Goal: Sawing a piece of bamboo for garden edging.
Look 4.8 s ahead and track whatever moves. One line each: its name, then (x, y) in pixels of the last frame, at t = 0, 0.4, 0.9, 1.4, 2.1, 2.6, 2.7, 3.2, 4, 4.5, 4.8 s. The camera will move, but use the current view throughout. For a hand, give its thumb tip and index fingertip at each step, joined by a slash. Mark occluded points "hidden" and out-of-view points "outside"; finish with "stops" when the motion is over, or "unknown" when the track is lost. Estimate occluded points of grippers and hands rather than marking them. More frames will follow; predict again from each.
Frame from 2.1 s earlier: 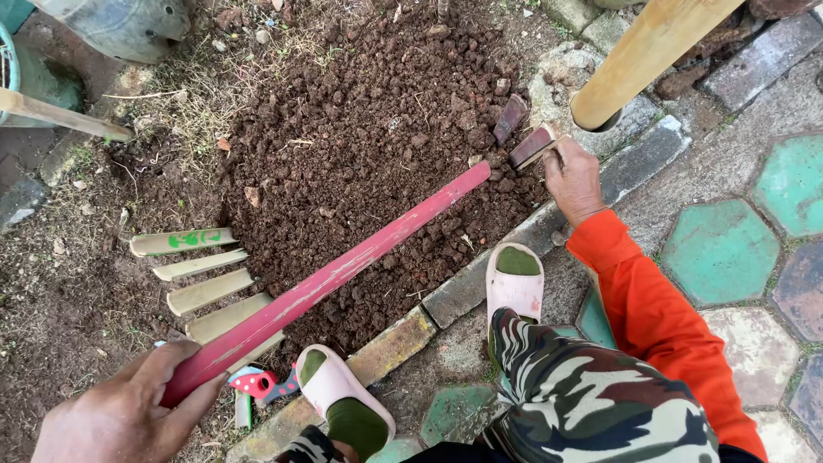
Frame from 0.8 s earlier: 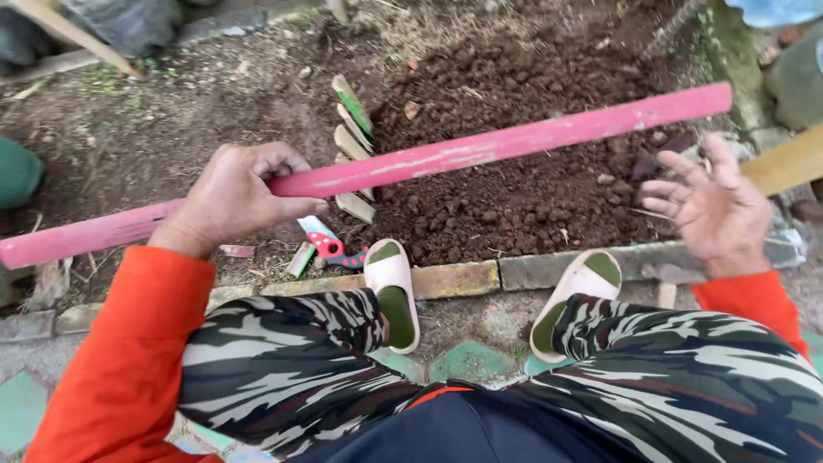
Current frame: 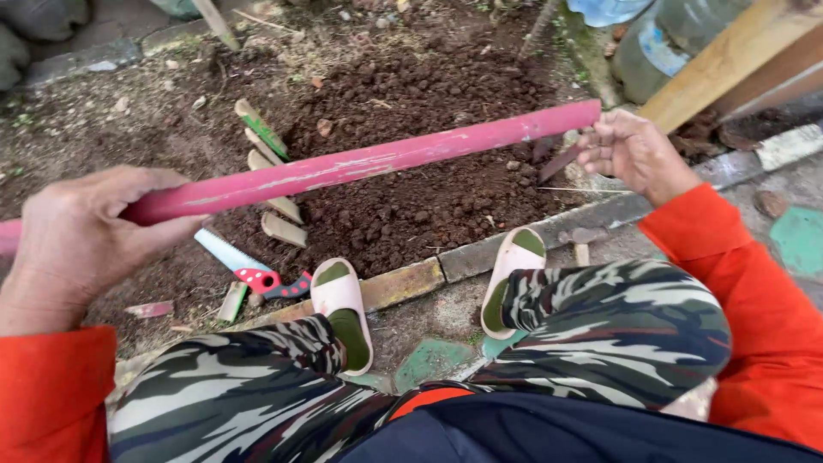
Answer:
long pink bamboo slat: (315, 172) (228, 191) (146, 198) (273, 143) (297, 84) (278, 94) (270, 95) (251, 94) (164, 267) (334, 278) (381, 290)
left hand: (195, 217)/(179, 182) (133, 235)/(125, 181) (103, 239)/(74, 203) (228, 110)/(212, 103) (242, 181)/(231, 161) (246, 170)/(244, 150) (255, 180)/(255, 162) (294, 209)/(294, 194) (257, 277)/(234, 248) (330, 309)/(309, 287) (342, 328)/(334, 299)
right hand: (603, 123)/(600, 125) (457, 165)/(427, 126) (359, 212)/(338, 184) (301, 192)/(307, 168) (297, 187)/(286, 163) (285, 180)/(274, 159) (282, 185)/(272, 166) (267, 191)/(253, 166) (297, 246)/(292, 234) (404, 250)/(405, 241) (434, 276)/(434, 263)

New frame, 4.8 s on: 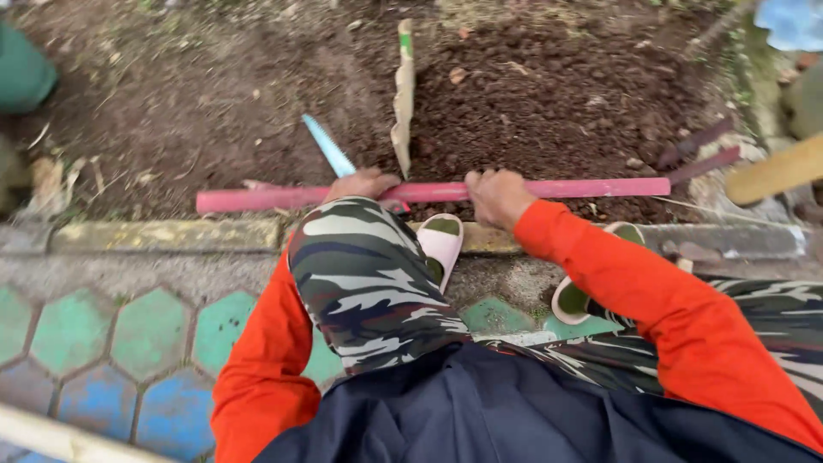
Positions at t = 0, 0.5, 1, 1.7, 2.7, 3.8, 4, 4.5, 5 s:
long pink bamboo slat: (435, 192) (442, 154) (284, 180) (256, 232) (245, 236) (248, 228) (252, 223) (252, 223) (252, 239)
hand saw with red and black handle: (345, 171) (345, 171) (345, 171) (345, 171) (343, 109) (287, 178) (285, 183) (289, 181) (291, 185)
left hand: (396, 206)/(395, 183) (383, 195)/(377, 167) (297, 188)/(268, 173) (263, 214)/(251, 217) (252, 207)/(244, 218) (246, 205)/(250, 224) (249, 200)/(254, 221) (249, 195)/(254, 219) (251, 193)/(256, 221)
right hand: (482, 199)/(485, 188) (424, 179)/(431, 164) (294, 170)/(260, 148) (354, 162)/(336, 137) (361, 132)/(362, 110) (318, 177)/(302, 163) (317, 186)/(297, 172) (313, 188)/(305, 176) (314, 191)/(304, 174)

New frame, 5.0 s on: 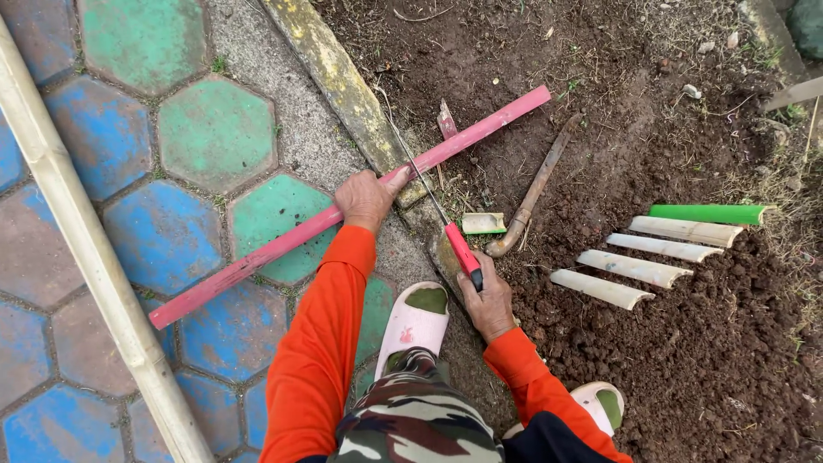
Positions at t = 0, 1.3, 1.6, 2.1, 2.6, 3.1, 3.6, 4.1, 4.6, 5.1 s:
hand saw with red and black handle: (447, 224) (455, 225) (457, 224) (451, 227) (449, 232) (440, 215) (435, 204) (441, 217) (441, 218) (428, 195)
right hand: (462, 275)/(474, 251) (462, 273)/(472, 255) (461, 272)/(470, 255) (461, 273)/(471, 256) (460, 276)/(467, 259) (454, 263)/(462, 246) (450, 255)/(458, 241) (454, 259)/(462, 244) (454, 263)/(461, 250) (444, 244)/(452, 232)

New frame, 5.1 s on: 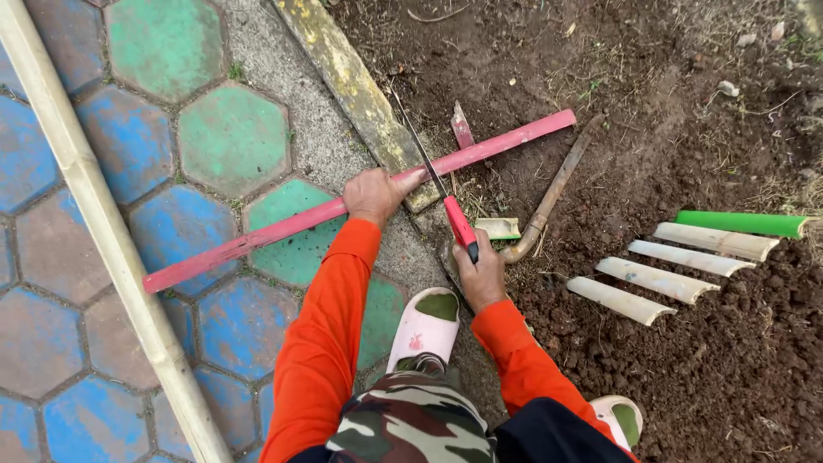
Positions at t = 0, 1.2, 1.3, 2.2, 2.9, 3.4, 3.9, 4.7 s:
hand saw with red and black handle: (445, 195) (445, 193) (455, 214) (449, 201) (461, 207) (467, 224) (456, 196) (458, 193)
left hand: (424, 174)/(385, 188) (425, 179)/(387, 189) (426, 179)/(389, 187) (423, 172)/(384, 184) (409, 184)/(373, 197) stops
right hand: (458, 247)/(467, 235) (458, 246)/(466, 237) (465, 258)/(473, 246) (460, 258)/(467, 250) (471, 257)/(478, 250) (481, 271)/(495, 254) (470, 254)/(482, 246) (474, 255)/(484, 246)

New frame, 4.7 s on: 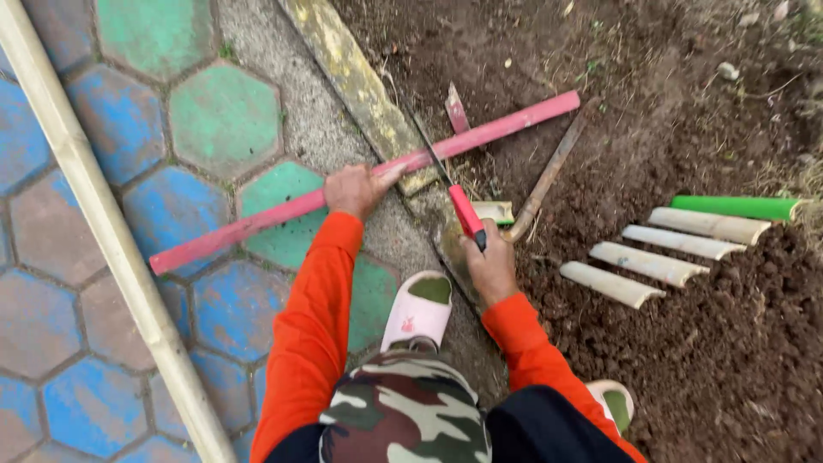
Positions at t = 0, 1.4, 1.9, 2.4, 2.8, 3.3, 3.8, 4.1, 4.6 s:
hand saw with red and black handle: (453, 185) (462, 203) (439, 173) (449, 188) (449, 191) (464, 216) (448, 180) (460, 205) (443, 177)
right hand: (467, 247)/(477, 239) (472, 251)/(478, 240) (460, 226)/(469, 222) (466, 239)/(475, 230) (462, 241)/(476, 239) (475, 260)/(484, 248) (463, 235)/(473, 229) (471, 253)/(480, 246) (464, 233)/(472, 228)

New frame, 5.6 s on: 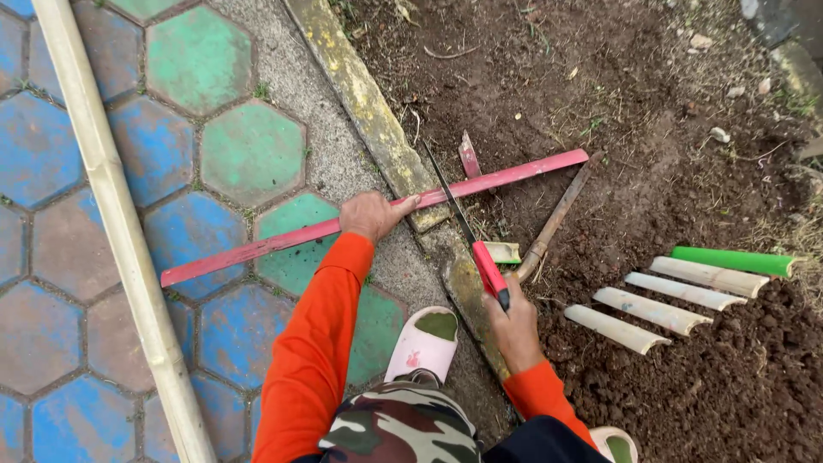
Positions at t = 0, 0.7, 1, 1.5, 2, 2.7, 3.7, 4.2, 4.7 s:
hand saw with red and black handle: (476, 243) (473, 239) (458, 207) (456, 209) (471, 228) (463, 211) (474, 238) (460, 212) (468, 221)
right hand: (483, 289)/(498, 277) (487, 292)/(493, 282) (469, 259)/(478, 247) (467, 262)/(477, 248) (481, 284)/(486, 276) (474, 261)/(484, 256) (484, 289)/(490, 283) (477, 265)/(485, 258) (478, 276)/(488, 271)

